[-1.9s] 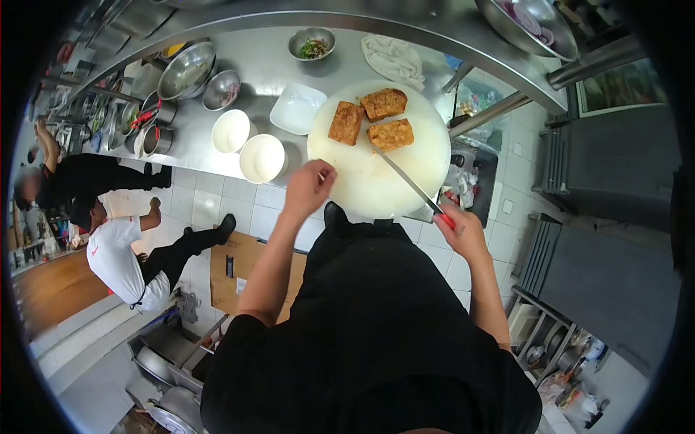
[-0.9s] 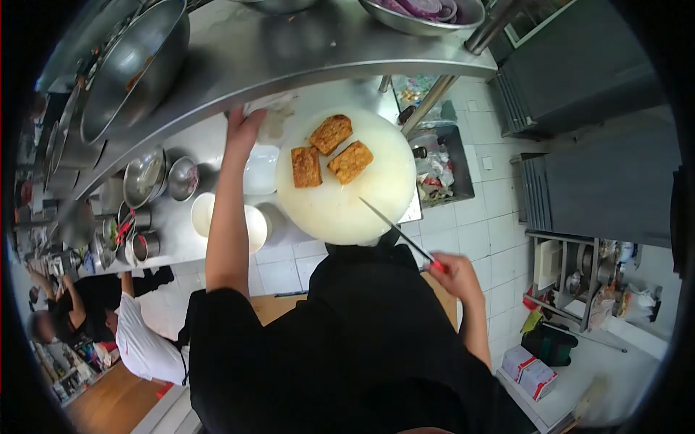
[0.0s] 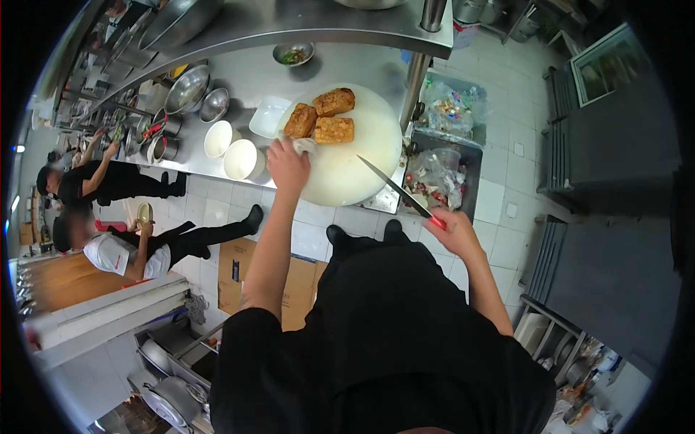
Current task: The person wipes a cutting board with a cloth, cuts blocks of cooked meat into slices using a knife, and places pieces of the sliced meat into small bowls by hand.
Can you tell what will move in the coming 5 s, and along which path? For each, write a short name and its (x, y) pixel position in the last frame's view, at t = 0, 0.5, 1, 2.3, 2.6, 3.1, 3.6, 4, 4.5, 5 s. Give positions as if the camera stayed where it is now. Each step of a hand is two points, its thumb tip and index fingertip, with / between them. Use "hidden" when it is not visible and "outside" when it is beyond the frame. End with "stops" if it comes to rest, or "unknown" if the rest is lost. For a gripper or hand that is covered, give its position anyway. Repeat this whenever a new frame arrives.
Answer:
red-handled knife: (402, 192) (425, 190) (455, 183) (471, 189) (484, 218) (498, 238) (507, 247) (398, 171) (388, 164) (389, 164)
off-white cloth: (302, 149) (314, 167) (300, 157) (369, 161) (480, 171) (504, 197) (384, 218) (195, 194) (201, 154) (201, 154)
left hand: (301, 154)/(288, 136) (338, 173)/(332, 156) (312, 166)/(298, 153) (378, 168)/(369, 153) (480, 181)/(475, 166) (496, 209)/(501, 193) (378, 201)/(382, 195) (188, 179)/(194, 180) (245, 146)/(237, 128) (340, 147)/(342, 115)
right hand: (425, 223)/(434, 223) (444, 224)/(448, 218) (464, 222)/(465, 221) (474, 226)/(472, 224) (491, 209)/(487, 200) (499, 271)/(509, 262) (519, 295)/(524, 267) (397, 215)/(405, 191) (374, 208)/(390, 189) (385, 214)/(397, 191)

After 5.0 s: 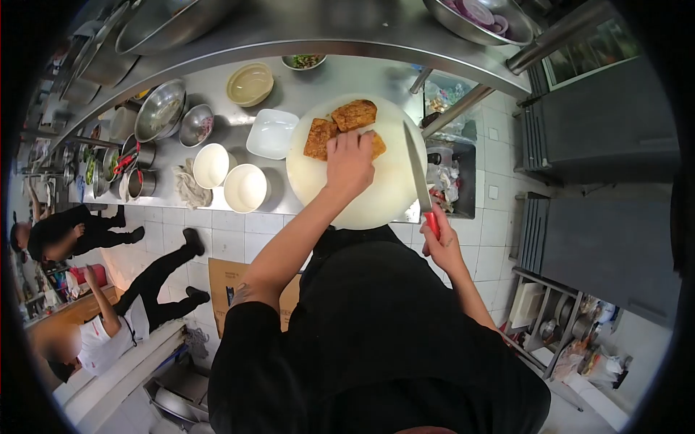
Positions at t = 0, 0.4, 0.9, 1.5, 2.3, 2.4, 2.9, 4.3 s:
red-handled knife: (420, 179) (421, 173) (420, 175) (421, 180) (390, 218) (395, 199) (397, 194) (381, 190)
browned meat block: (319, 139) (319, 139) (319, 139) (319, 139) (323, 142) (311, 156) (309, 158) (319, 173)
golden meat block: (367, 146) (387, 149) stops
left hand: (366, 164)/(370, 131) (309, 175)/(278, 157) (307, 191)/(278, 172) (317, 184)/(292, 155) (331, 138)/(313, 118) (319, 146)/(293, 133) (303, 158)/(310, 137) (311, 173)/(307, 160)
right hand: (424, 229)/(430, 205) (434, 218)/(438, 194) (433, 222)/(436, 205) (436, 227)/(439, 208) (425, 236)/(421, 223) (422, 219)/(418, 204) (421, 214)/(418, 198) (407, 226)/(409, 210)

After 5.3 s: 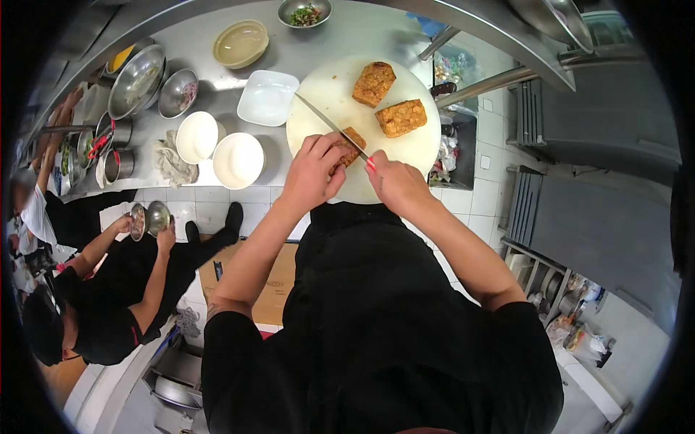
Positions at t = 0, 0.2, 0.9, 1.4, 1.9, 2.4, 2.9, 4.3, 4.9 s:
red-handled knife: (338, 131) (383, 177) (377, 167) (378, 186) (322, 135) (320, 134) (381, 156) (321, 152) (410, 155)
browned meat block: (347, 146) (347, 148) (339, 157) (338, 155) (336, 153) (338, 154) (332, 161) (328, 171) (329, 169)
left hand: (339, 169)/(349, 153) (338, 170)/(348, 152) (319, 174)/(321, 156) (331, 175)/(341, 163) (331, 176)/(339, 164) (332, 176)/(339, 164) (306, 183)/(292, 154) (328, 182)/(330, 176) (341, 186)/(312, 152)
right hand: (368, 166)/(380, 165) (412, 213)/(422, 210) (411, 217)/(418, 207) (412, 232)/(422, 227) (353, 177)/(365, 174) (348, 173)/(362, 168) (404, 208)/(413, 199) (350, 191)/(361, 187) (415, 202)/(416, 197)

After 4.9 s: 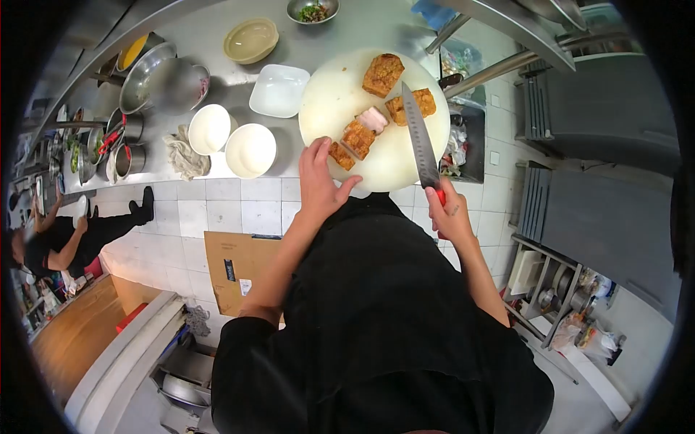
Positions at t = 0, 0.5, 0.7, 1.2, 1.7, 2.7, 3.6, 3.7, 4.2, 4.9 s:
red-handled knife: (420, 143) (438, 146) (439, 147) (434, 143) (430, 155) (424, 174) (389, 146) (389, 144) (418, 180) (439, 155)
browned meat block: (341, 156) (334, 85) stops
thick pink meat slice: (372, 119) (372, 119) (372, 119) (372, 119) (372, 119) (394, 146) (389, 149) (390, 148) (391, 145) (394, 144)
thick pink meat slice: (363, 132) (363, 132) (363, 132) (363, 132) (351, 132) (332, 142) stops
thick pink meat slice: (355, 142) (355, 142) (353, 145) (312, 105) stops
left hand: (353, 174)/(324, 139) (332, 121)/(338, 78) (366, 162)/(345, 124) (347, 148)/(349, 108) (345, 159)/(362, 132) (389, 169)/(401, 161) (386, 166)/(397, 158) (385, 167)/(396, 160) (382, 169)/(392, 162) (407, 160)/(403, 133)
right hand: (427, 189)/(427, 185) (445, 192)/(448, 182) (446, 195)/(449, 185) (448, 187)/(452, 180) (447, 198)/(449, 187) (453, 215)/(459, 209) (413, 184)/(421, 181) (415, 180)/(423, 176) (446, 220)/(456, 215) (452, 201)/(462, 199)

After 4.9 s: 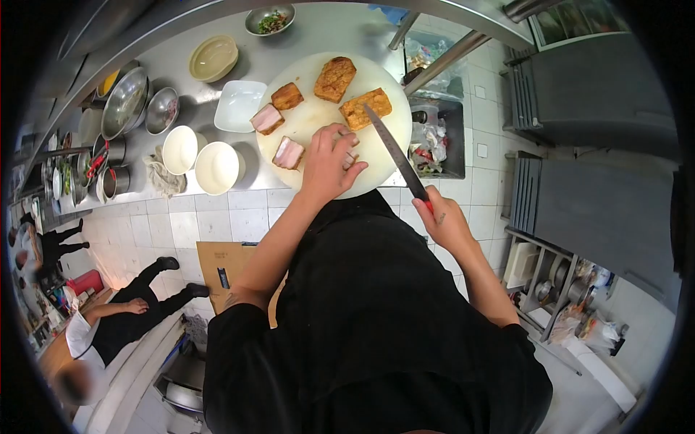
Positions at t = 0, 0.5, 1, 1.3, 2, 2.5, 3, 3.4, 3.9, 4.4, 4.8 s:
red-handled knife: (397, 156) (406, 170) (418, 168) (397, 163) (355, 175) (352, 194) (327, 173) (325, 168) (337, 177) (316, 175) (327, 177)
thick pink meat slice: (288, 153) (288, 153) (288, 153) (297, 158) (318, 172) stops
left hand: (364, 165)/(356, 138) (363, 163)/(353, 143) (336, 163)/(368, 146) (319, 173)/(333, 146) (321, 184)/(312, 165) (320, 191)/(322, 180) (322, 190)/(322, 180) (321, 189)/(321, 180) (316, 193)/(316, 185) stops
right hand: (414, 204)/(426, 201) (422, 212)/(434, 211) (435, 215)/(445, 214) (418, 206)/(428, 203) (389, 213)/(396, 204) (389, 233)/(396, 228) (366, 211)/(374, 206) (361, 204)/(367, 199) (377, 217)/(384, 205) (357, 213)/(368, 210) (360, 211)/(371, 204)

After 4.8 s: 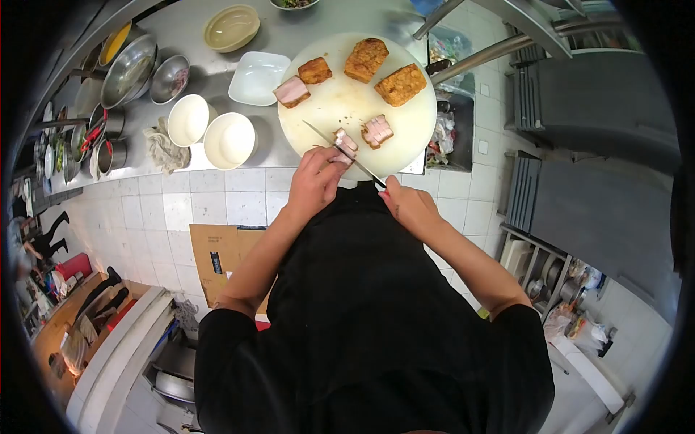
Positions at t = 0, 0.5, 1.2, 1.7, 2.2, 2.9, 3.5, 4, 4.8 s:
red-handled knife: (349, 157) (364, 170) (363, 179) (367, 147) (403, 145) (438, 162) (453, 163) (455, 160) (365, 143)
thick pink meat slice: (343, 149) (343, 151) (343, 149) (343, 149) (349, 151) (348, 152) (376, 131) (378, 128) (381, 122)
left hand: (339, 172)/(344, 165) (335, 176)/(338, 169) (334, 173)/(340, 168) (340, 176)/(341, 164) (358, 164)/(345, 128) (333, 164)/(361, 132) (366, 148)/(395, 121) (368, 136)/(402, 123) (298, 109)/(285, 85)
right hand: (382, 195)/(392, 188) (404, 213)/(411, 206) (401, 219)/(411, 215) (392, 198)/(399, 186) (421, 197)/(425, 185) (452, 209)/(456, 201) (459, 210)/(464, 204) (463, 208)/(467, 201) (389, 192)/(394, 181)

